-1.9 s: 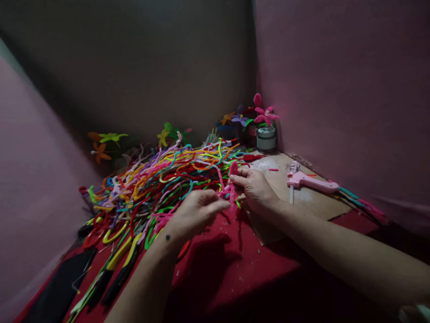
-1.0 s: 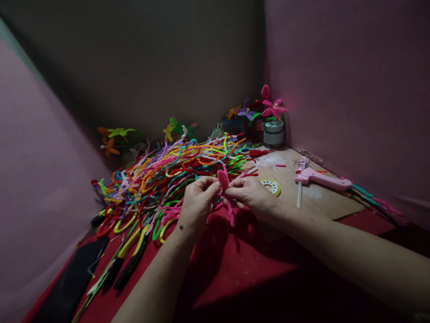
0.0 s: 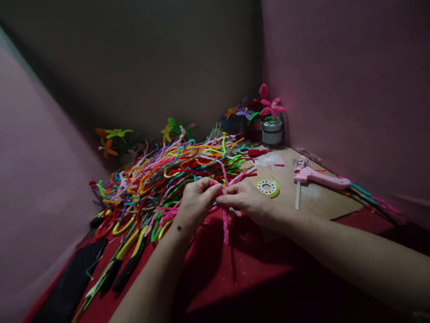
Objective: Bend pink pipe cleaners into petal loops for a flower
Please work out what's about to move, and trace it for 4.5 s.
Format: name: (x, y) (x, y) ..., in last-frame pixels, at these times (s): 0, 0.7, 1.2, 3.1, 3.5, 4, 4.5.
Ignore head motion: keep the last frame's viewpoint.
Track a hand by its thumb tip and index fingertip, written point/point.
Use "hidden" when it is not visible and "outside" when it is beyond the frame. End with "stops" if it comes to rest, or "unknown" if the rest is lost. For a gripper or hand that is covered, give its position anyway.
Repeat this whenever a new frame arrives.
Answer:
pink pipe cleaner: (222, 196) (220, 200) (226, 180) (270, 169) stops
pink pipe cleaner: hidden hidden hidden hidden (155, 161) (85, 132) (219, 170)
left hand: (224, 187)/(221, 192) (221, 186)/(220, 192) (234, 193)/(227, 203) (203, 186)/(206, 188) (179, 166)/(178, 167) (142, 139)/(148, 139) (218, 177)/(216, 181)
right hand: (219, 202)/(227, 210) (222, 206)/(228, 213) (229, 174)/(235, 185) unknown

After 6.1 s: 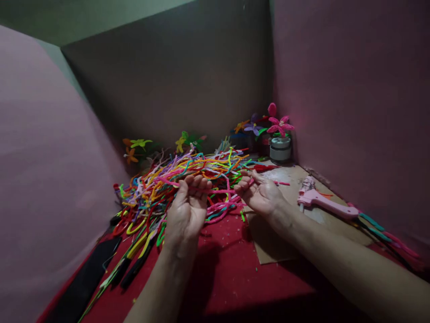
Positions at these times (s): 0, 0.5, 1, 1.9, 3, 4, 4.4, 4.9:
pink pipe cleaner: (223, 191) (216, 200) (208, 194) (209, 199) (229, 183) (217, 188) (217, 193) (217, 191)
left hand: (184, 182)/(191, 179) (171, 188)/(175, 186) (154, 193)/(155, 189) (158, 184)/(162, 181) (223, 168)/(223, 173) (219, 186)/(222, 184) (218, 185)/(221, 180) (216, 184)/(218, 181)
right hand: (252, 172)/(248, 171) (248, 168)/(242, 170) (252, 169)/(245, 166) (247, 169)/(243, 166) (228, 200)/(228, 206) (221, 191)/(222, 204) (223, 198)/(221, 207) (223, 203)/(222, 211)

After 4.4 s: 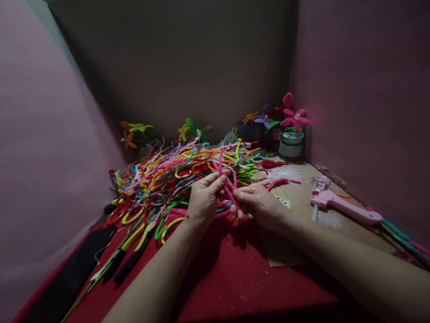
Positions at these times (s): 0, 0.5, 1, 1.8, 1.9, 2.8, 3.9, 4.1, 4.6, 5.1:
pink pipe cleaner: (226, 186) (225, 184) (223, 177) (226, 172) (226, 171) (222, 169) (226, 170) (229, 172) (229, 174) (229, 177)
left hand: (227, 178)/(229, 173) (225, 176)/(227, 173) (230, 180)/(231, 181) (233, 182)/(234, 189) (234, 184)/(235, 188) (235, 184)/(231, 189) (237, 187)/(231, 196) (237, 189)/(230, 197) (238, 187)/(231, 196) (238, 188)/(233, 193)
right hand: (232, 192)/(229, 202) (232, 198)/(230, 207) (233, 197)/(233, 208) (236, 198)/(234, 200) (236, 197)/(236, 200) (236, 198)/(238, 201) (236, 198)/(235, 203) (235, 199)/(235, 203) (236, 202)/(239, 205) (235, 200)/(239, 204)

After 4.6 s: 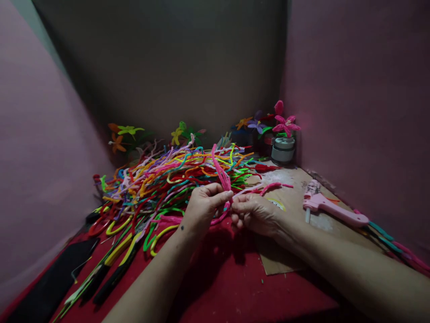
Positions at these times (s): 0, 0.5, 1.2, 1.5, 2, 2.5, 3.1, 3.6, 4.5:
pink pipe cleaner: (224, 179) (225, 182) (223, 187) (226, 189) (228, 188) (232, 188) (229, 188) (228, 196) (235, 195)
left hand: (233, 192)/(226, 202) (233, 194)/(228, 198) (232, 192)/(229, 195) (231, 190)/(229, 197) (232, 192)/(230, 194) (231, 196)/(233, 193) (230, 200)/(229, 203) (236, 201)/(230, 207) (236, 205)/(228, 212)
right hand: (231, 208)/(235, 211) (230, 206)/(234, 210) (231, 204)/(234, 209) (231, 202)/(232, 206) (233, 201)/(235, 205) (232, 202)/(232, 205) (234, 204)/(235, 208) (240, 202)/(237, 207) (237, 211)/(236, 217)

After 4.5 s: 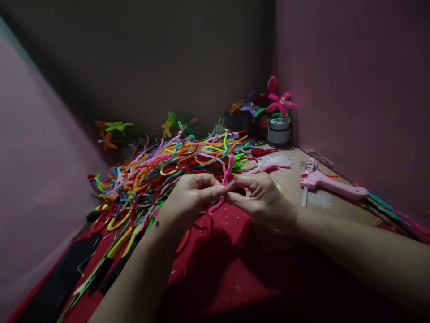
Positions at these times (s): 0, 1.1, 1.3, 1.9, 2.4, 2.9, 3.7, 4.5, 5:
pink pipe cleaner: (226, 179) (222, 177) (226, 180) (222, 183) (220, 189) (216, 188) (221, 197) (225, 187) (222, 190)
left hand: (227, 188)/(220, 196) (222, 181)/(220, 184) (220, 184)/(223, 187) (218, 185)/(218, 192) (216, 186)/(215, 192) (211, 185)/(209, 189) (222, 193)/(218, 198) (227, 181)/(222, 183) (223, 182)/(221, 187)
right hand: (228, 194)/(227, 200) (228, 188)/(226, 193) (228, 187)/(227, 194) (230, 173)/(226, 173) (228, 191)/(231, 199) (224, 196)/(225, 204) (227, 204)/(226, 211) (222, 192)/(227, 201) (223, 199)/(227, 206)

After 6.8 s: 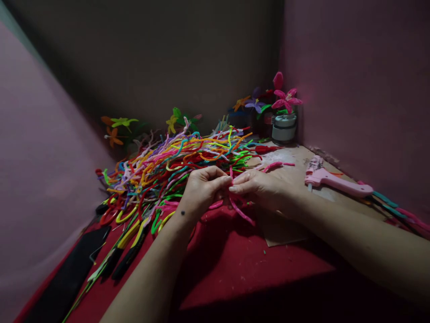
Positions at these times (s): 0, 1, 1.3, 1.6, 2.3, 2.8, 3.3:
pink pipe cleaner: (230, 193) (241, 180) (242, 178) (242, 176) (240, 174) (235, 177) (235, 180)
left hand: (233, 179)/(229, 184) (243, 185)/(239, 192) (248, 187)/(240, 177) (236, 178)/(238, 171) (236, 182)/(243, 183) (236, 186)/(237, 191) (234, 189)/(232, 198)
right hand: (232, 194)/(238, 198) (235, 171)/(238, 175) (239, 168)/(245, 171) (243, 164)/(247, 165) (239, 174)/(242, 173) (235, 183)/(243, 186) (237, 190)/(242, 193)

